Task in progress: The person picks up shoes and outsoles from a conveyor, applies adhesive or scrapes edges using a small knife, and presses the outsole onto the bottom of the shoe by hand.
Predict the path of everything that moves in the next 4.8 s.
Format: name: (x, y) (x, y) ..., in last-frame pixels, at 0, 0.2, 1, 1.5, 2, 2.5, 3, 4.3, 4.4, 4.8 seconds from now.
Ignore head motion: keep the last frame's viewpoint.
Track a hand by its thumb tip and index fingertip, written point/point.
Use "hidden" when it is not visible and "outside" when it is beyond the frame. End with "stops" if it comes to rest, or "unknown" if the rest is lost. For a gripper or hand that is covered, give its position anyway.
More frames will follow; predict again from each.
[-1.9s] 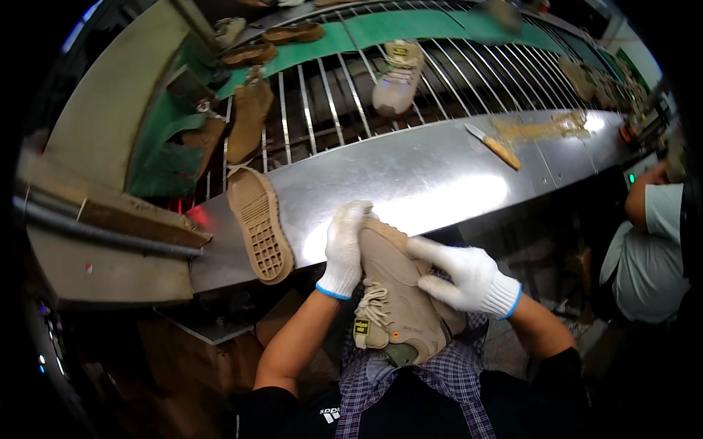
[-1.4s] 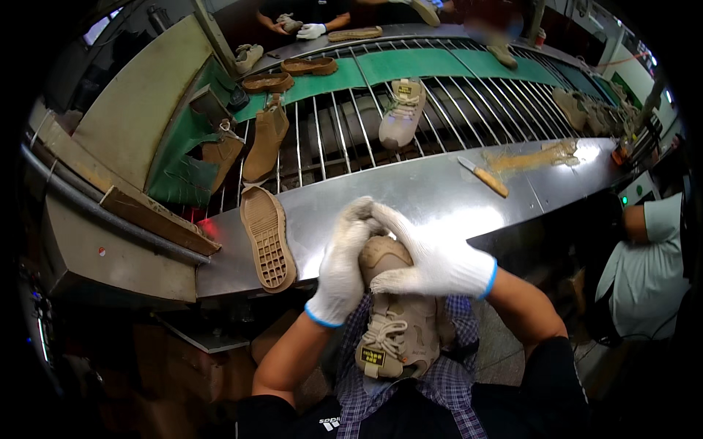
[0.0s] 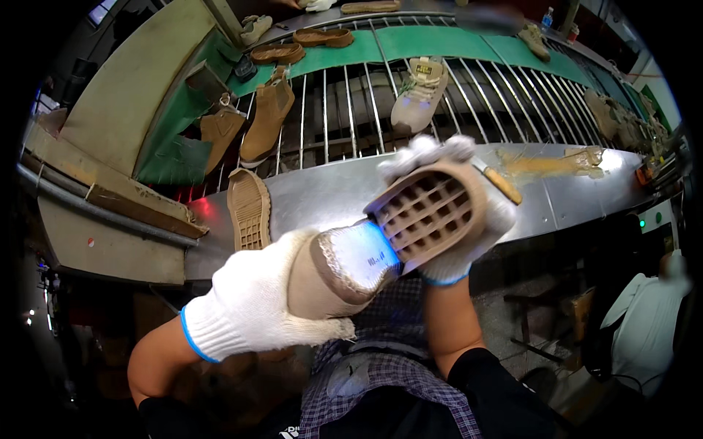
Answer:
beige lace-up shoe: (343, 269) (333, 267) (327, 240) (320, 216) (340, 248) (354, 259) (343, 260) (470, 72) (484, 76) (482, 77)
tan rubber outsole: (426, 216) (387, 242) (403, 225) (412, 191) (395, 250) (392, 258) (383, 264) (489, 71) (502, 76) (500, 81)
left hand: (342, 336)/(310, 235) (366, 326)/(327, 231) (404, 287)/(344, 218) (396, 267)/(357, 183) (370, 310)/(374, 294) (375, 326)/(388, 315) (364, 323)/(377, 314) (330, 237)/(317, 217) (331, 238)/(318, 219) (337, 235)/(317, 214)
right hand: (517, 226)/(455, 152) (438, 297)/(363, 193) (421, 243)/(378, 188) (439, 170)/(414, 113) (445, 295)/(435, 255) (398, 293)/(426, 298) (374, 221)/(385, 234) (447, 99)/(466, 92) (440, 91)/(460, 88) (448, 85)/(467, 84)

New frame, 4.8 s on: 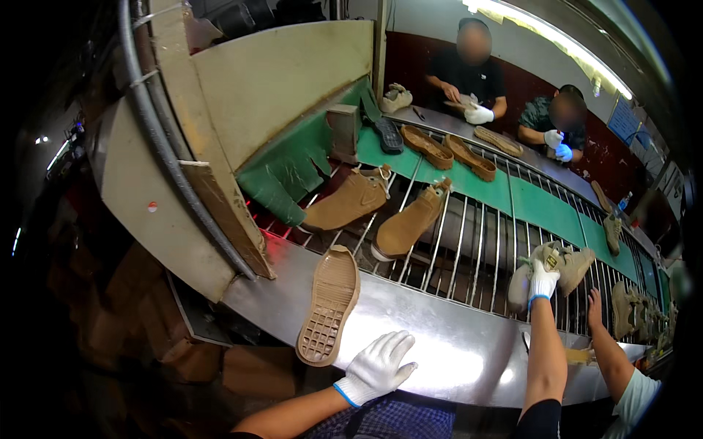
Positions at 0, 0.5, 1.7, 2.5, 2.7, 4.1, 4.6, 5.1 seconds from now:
beige lace-up shoe with green string: (529, 277) (442, 363) (442, 417) (437, 417) (432, 417) (400, 436) stops
tan rubber outsole: (328, 305) (328, 305) (325, 319) (378, 381) (368, 404) (404, 392) stops
left hand: (421, 363)/(415, 339) (418, 368)/(409, 339) (380, 255)/(370, 232) (386, 345)/(425, 332) (370, 393)/(398, 370) (435, 377)/(438, 388) (436, 388)/(438, 390) (435, 388)/(434, 388)
right hand: (544, 260)/(555, 263) (431, 377)/(434, 340) (458, 411)/(443, 403) (467, 407)/(438, 401) (463, 413)/(420, 404) (422, 431)/(397, 424) stops

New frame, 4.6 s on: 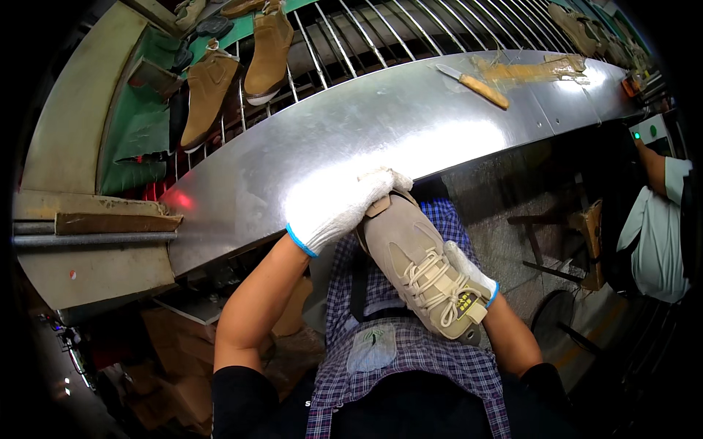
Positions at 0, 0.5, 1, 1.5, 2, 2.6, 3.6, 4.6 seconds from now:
beige lace-up shoe with green string: (423, 267) (415, 269) (403, 279) (432, 277) (399, 228) (423, 278) (403, 288) (366, 303)
tan rubber outsole: (379, 211) (380, 211) (377, 217) (385, 245) (355, 242) (391, 225) (360, 283) (325, 244)
left hand: (394, 183)/(406, 186) (390, 184)/(400, 187) (376, 195)/(394, 197) (424, 185)/(435, 192) (385, 218)/(360, 105) (392, 277)/(360, 235) (387, 205)/(383, 191) (383, 293)/(328, 198)
right hand: (441, 242)/(412, 248) (441, 243)/(410, 248) (426, 262)/(399, 266) (451, 251)/(420, 257) (429, 222)/(396, 227) (406, 222)/(395, 131) (402, 249)/(385, 178) (360, 271)/(331, 215)

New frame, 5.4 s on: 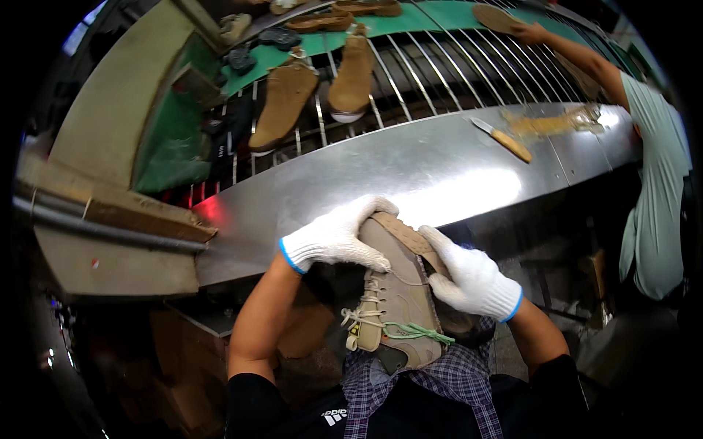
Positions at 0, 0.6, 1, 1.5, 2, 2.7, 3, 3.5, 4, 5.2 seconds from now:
beige lace-up shoe with green string: (393, 296) (394, 297) (394, 298) (393, 297) (386, 314) (355, 258) (379, 256) (370, 284) (336, 196) (321, 161)
tan rubber outsole: (434, 269) (440, 283) (431, 289) (442, 316) (441, 331) (408, 250) (421, 248) (433, 238) (399, 172) (414, 113)
left hand: (387, 272)/(394, 215) (393, 271)/(397, 219) (392, 270)/(398, 211) (374, 205)/(378, 191) (360, 207)/(357, 180) (374, 292)/(341, 199) (394, 296)/(376, 211) (356, 301)/(335, 235) (347, 256)/(342, 117) (310, 199)/(295, 120)
right hand: (434, 279)/(430, 227) (430, 240)/(424, 224) (427, 284)/(421, 237) (397, 284)/(399, 224) (367, 273)/(367, 197) (451, 298)/(431, 183) (408, 295)/(427, 181) (462, 204)/(427, 184) (399, 286)/(396, 63) (444, 104)/(407, 53)

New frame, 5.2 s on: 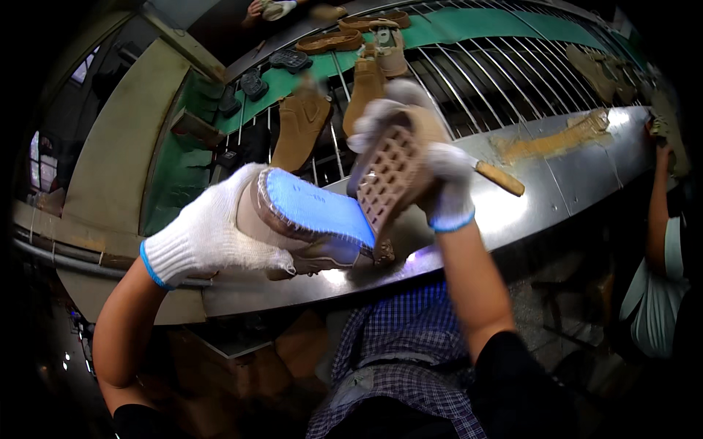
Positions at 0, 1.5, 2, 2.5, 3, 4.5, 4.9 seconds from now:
beige lace-up shoe with green string: (305, 225) (437, 226) (283, 238) (298, 272) (295, 260) (310, 245) (280, 224)
tan rubber outsole: (393, 173) hidden (289, 205) (286, 245) (284, 234) (330, 175) (274, 176)
small wooden-handled knife: (494, 176) hidden (493, 166) (353, 242) (338, 254) (409, 203) (401, 203)
left hand: (293, 270)/(281, 179) (437, 265)/(385, 224) (252, 223)/(231, 216) (297, 306)/(256, 282) (315, 283)/(256, 257) (343, 196)/(317, 155) (295, 219)/(252, 156)
right hand: (425, 162)/(383, 100) (449, 181)/(413, 126) (504, 184)/(504, 161) (340, 268)/(335, 240) (302, 285)/(303, 259) (393, 221)/(405, 202) (391, 221)/(400, 200)

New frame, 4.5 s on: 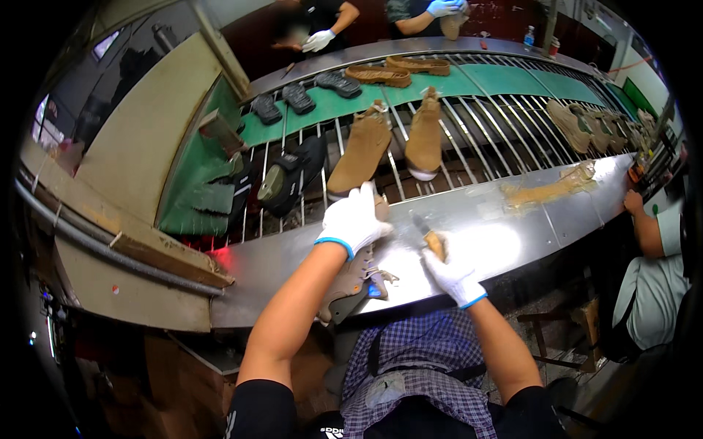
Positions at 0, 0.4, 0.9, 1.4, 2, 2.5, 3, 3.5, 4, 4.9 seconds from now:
beige lace-up shoe with green string: (351, 269) (359, 243) (350, 275) (371, 264) (364, 273) (358, 282) (335, 281) (339, 285) (335, 285) (328, 298)
tan rubber outsole: (376, 209) (359, 201) (346, 247) (365, 233) (300, 271) (299, 276) (332, 254) (341, 250) (334, 253) (321, 267)
small wooden-handled knife: (431, 239) (431, 238) (413, 256) (430, 251) (420, 257) (412, 262) (431, 254) (354, 272) (343, 264) (442, 236)
left hand: (386, 228)/(364, 190) (369, 240)/(343, 181) (323, 299)/(299, 254) (377, 267)/(364, 208) (384, 268)/(369, 219) (380, 264)/(374, 222) (358, 217)/(358, 208) (316, 269)/(315, 255) (303, 269)/(307, 255) (341, 317)/(332, 296)
right hand: (424, 252)/(432, 237) (423, 252)/(429, 235) (413, 270)/(417, 259) (424, 274)/(434, 269) (391, 248)/(396, 265) (400, 282)/(410, 277) (433, 269)/(437, 273) (369, 285)/(387, 275) (367, 271)/(374, 256) (380, 258)/(371, 249)

